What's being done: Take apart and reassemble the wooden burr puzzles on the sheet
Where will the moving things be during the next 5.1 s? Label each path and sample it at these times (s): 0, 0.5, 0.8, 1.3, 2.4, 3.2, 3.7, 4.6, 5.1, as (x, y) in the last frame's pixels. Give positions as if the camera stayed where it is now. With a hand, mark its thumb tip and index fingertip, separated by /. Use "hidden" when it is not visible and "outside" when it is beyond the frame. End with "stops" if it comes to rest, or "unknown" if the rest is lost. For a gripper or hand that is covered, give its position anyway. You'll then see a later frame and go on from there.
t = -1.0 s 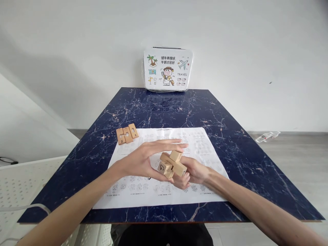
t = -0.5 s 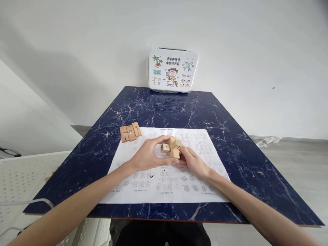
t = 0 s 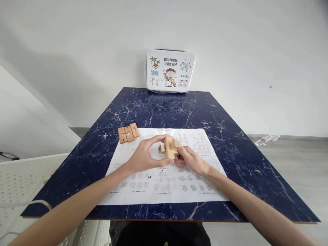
light wooden notched puzzle piece: (169, 148) (151, 136) (154, 138) (154, 138) (154, 139) hidden hidden (136, 132) (136, 132)
light wooden notched puzzle piece: (163, 149) (174, 138) (168, 143) (160, 144) (161, 141) (159, 142) (152, 138) (141, 131) (141, 131)
light wooden notched puzzle piece: (177, 146) (181, 135) (175, 144) (159, 158) (164, 140) (162, 142) (156, 137) (145, 131) (145, 131)
left hand: (172, 160)/(173, 138) (157, 142)/(150, 136) (163, 149)/(164, 131) (164, 140)/(161, 143) (161, 147)/(159, 132) (165, 146)/(167, 140) (157, 133)/(159, 127) (136, 143)/(131, 121) (137, 140)/(133, 125)
right hand: (173, 144)/(180, 161) (182, 133)/(183, 150) (175, 139)/(179, 154) (167, 154)/(172, 163) (170, 149)/(168, 139) (169, 153)/(165, 146) (170, 152)/(166, 146) (170, 153)/(166, 149) (169, 154)/(165, 149)

